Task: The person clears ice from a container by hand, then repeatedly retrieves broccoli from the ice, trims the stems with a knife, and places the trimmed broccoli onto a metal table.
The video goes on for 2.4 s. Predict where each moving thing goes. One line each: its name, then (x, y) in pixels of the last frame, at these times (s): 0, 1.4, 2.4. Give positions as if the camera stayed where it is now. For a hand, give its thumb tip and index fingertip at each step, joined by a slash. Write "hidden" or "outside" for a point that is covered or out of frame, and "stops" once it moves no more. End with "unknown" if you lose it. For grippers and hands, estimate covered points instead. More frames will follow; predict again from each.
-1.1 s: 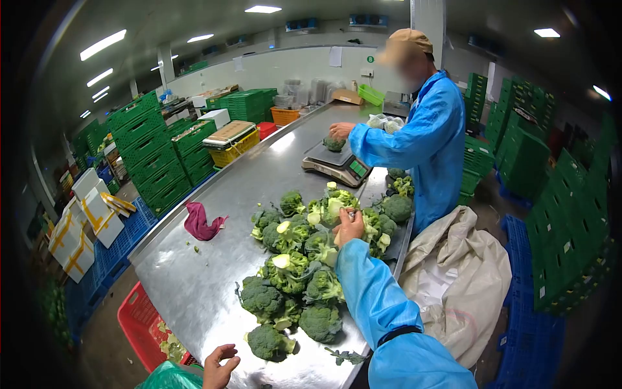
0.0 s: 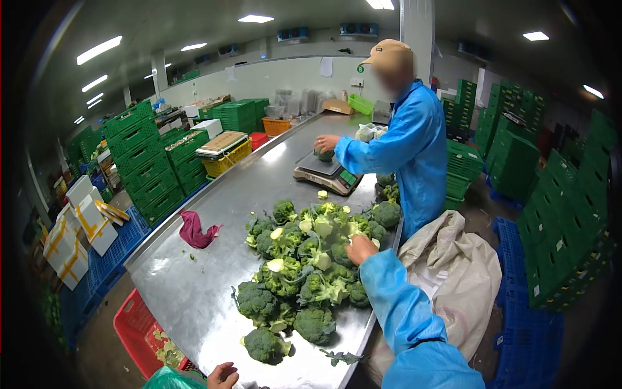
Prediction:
knife with wooden handle: (351, 233) outside outside
left hand: (235, 376)/(232, 365) outside unknown
right hand: (346, 246)/(355, 246) outside/(303, 385) outside

